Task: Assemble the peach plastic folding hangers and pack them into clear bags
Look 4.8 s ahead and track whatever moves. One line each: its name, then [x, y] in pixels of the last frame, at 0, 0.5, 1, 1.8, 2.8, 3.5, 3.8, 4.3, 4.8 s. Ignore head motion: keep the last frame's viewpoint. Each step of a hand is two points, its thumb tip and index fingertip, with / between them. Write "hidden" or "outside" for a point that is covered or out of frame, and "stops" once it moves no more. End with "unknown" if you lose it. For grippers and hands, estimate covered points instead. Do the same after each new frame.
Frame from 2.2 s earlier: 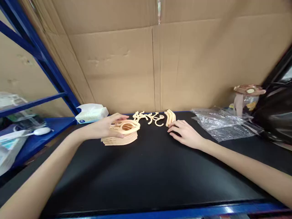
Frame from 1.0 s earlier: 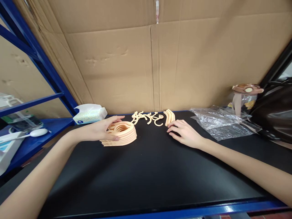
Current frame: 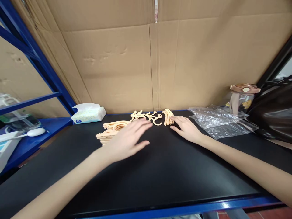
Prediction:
curved peach hanger arm: hidden hidden hidden [170, 139] [164, 142] stops
left hand: [148, 141]/[153, 126] [162, 149]/[162, 143] [161, 149]/[163, 142] [163, 146]/[165, 132] [160, 146]/[164, 141] [163, 147]/[162, 139] [153, 131]/[154, 130] [159, 120]/[155, 118] [159, 115]/[158, 113]
right hand: [171, 126]/[168, 119] [168, 117]/[173, 112] [169, 116]/[172, 113] [173, 145]/[169, 140] [170, 147]/[169, 143] stops

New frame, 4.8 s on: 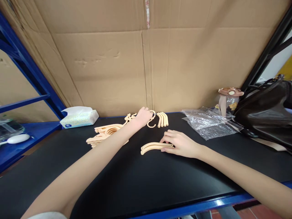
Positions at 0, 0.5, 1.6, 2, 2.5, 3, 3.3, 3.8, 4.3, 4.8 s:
peach hanger hook: [149, 116] [147, 135] [149, 138] stops
left hand: [152, 118]/[152, 116] [141, 139]/[143, 141] [144, 119]/[139, 117] [144, 117]/[145, 114] [144, 118]/[145, 115] [139, 114]/[139, 116] [130, 117]/[131, 120] [128, 129]/[128, 126] [129, 128]/[131, 125] [128, 125]/[131, 123]

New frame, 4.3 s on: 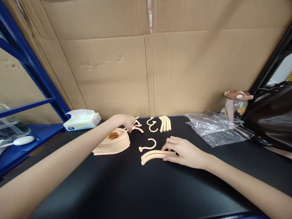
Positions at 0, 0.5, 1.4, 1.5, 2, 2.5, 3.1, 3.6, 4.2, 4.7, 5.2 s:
small peach hanger clip: hidden [137, 129] [155, 131] [156, 140] [155, 159] [141, 167] [146, 170] [144, 162] [151, 152] [151, 146] [155, 154]
small peach hanger clip: hidden hidden [158, 126] [162, 135] [159, 148] [161, 146] [177, 153] [175, 155] [168, 140] [167, 144] [166, 156]
left hand: [130, 132]/[132, 129] [129, 130]/[132, 127] [143, 132]/[148, 127] [145, 140]/[151, 135] [148, 155]/[148, 152] [140, 156]/[147, 147] [149, 158]/[158, 143] [141, 153]/[150, 149] [147, 155]/[153, 152] [144, 152]/[153, 146] [152, 156]/[154, 145]
right hand: [164, 159]/[163, 154] [164, 159]/[163, 154] [163, 154]/[163, 148] [164, 150]/[160, 138] [164, 145]/[163, 146] [169, 136]/[170, 141] [166, 138]/[168, 143] [166, 142]/[164, 146] [165, 147]/[160, 139] [167, 140]/[159, 139] [172, 149]/[153, 152]

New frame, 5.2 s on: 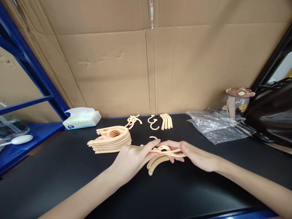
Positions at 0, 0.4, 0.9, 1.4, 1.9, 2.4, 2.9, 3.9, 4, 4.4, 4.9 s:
peach hanger hook: [153, 139] [153, 139] [153, 139] [153, 139] [153, 139] [153, 139] [153, 139] [153, 139] [151, 142] [151, 144] [156, 145]
small peach hanger clip: [160, 151] [156, 149] [157, 150] [157, 150] [159, 149] [168, 134] [169, 139] [168, 139] [167, 139] [167, 139] [164, 138]
small peach hanger clip: [171, 153] [168, 150] [165, 149] [166, 150] [166, 148] [172, 134] [172, 139] [171, 138] [171, 139] [170, 138] [167, 139]
left hand: [156, 153]/[158, 142] [158, 150]/[158, 148] [157, 151]/[152, 158] [156, 151]/[151, 158] [156, 152]/[149, 156] [154, 150]/[154, 140] [155, 161]/[158, 157] [150, 149]/[153, 149] [147, 146]/[150, 145] [145, 145]/[144, 148] [148, 150]/[149, 153]
right hand: [179, 145]/[158, 149] [167, 154]/[161, 149] [166, 153]/[162, 152] [166, 154]/[160, 152] [167, 152]/[160, 149] [172, 135]/[169, 135] [171, 139]/[170, 139] [170, 139]/[169, 138] [170, 138]/[168, 137] [170, 138]/[168, 138] [167, 148]/[164, 144]

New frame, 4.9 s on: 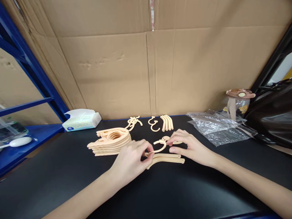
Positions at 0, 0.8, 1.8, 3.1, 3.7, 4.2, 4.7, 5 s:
curved peach hanger arm: [165, 159] [165, 159] [169, 162] [138, 157] [141, 158] [146, 163] stops
peach hanger hook: [159, 147] [165, 145] [168, 139] [168, 143] [170, 143] [169, 147] stops
left hand: [150, 152]/[150, 156] [160, 159]/[157, 159] [159, 157]/[154, 158] [155, 155]/[153, 160] [158, 161]/[152, 167] [162, 169]/[162, 169] [161, 167]/[165, 158] [163, 169]/[161, 169]
right hand: [169, 150]/[166, 146] [169, 147]/[166, 150] [171, 139]/[171, 145] [170, 142]/[167, 146] [171, 144]/[171, 146] [169, 147]/[170, 149] [169, 145]/[164, 139] [168, 146]/[163, 142]

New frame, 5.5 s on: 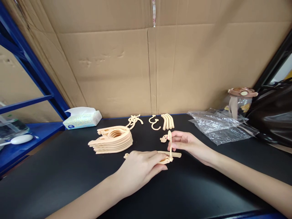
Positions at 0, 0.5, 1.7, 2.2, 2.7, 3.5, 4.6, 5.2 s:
curved peach hanger arm: [147, 159] [146, 159] [143, 160] [142, 161] [142, 161] [136, 169] [138, 171] [140, 171]
curved peach hanger arm: [165, 153] [165, 153] [165, 153] [165, 153] [165, 153] [167, 157] [170, 151] [171, 155]
peach hanger hook: [171, 145] [170, 145] [169, 143] [153, 132] [152, 133] [150, 136] [156, 140] [157, 140]
left hand: [166, 166]/[167, 162] [164, 166]/[163, 164] [165, 157]/[163, 164] [157, 145]/[155, 148] [156, 145]/[155, 143] [157, 144]/[153, 147] [159, 149]/[163, 149] [163, 153]/[164, 154]
right hand: [170, 145]/[167, 142] [170, 143]/[168, 142] [170, 146]/[170, 136] [173, 138]/[171, 140] [171, 160]/[164, 150] [173, 148]/[171, 156] [170, 155]/[175, 155] [171, 159]/[175, 159]

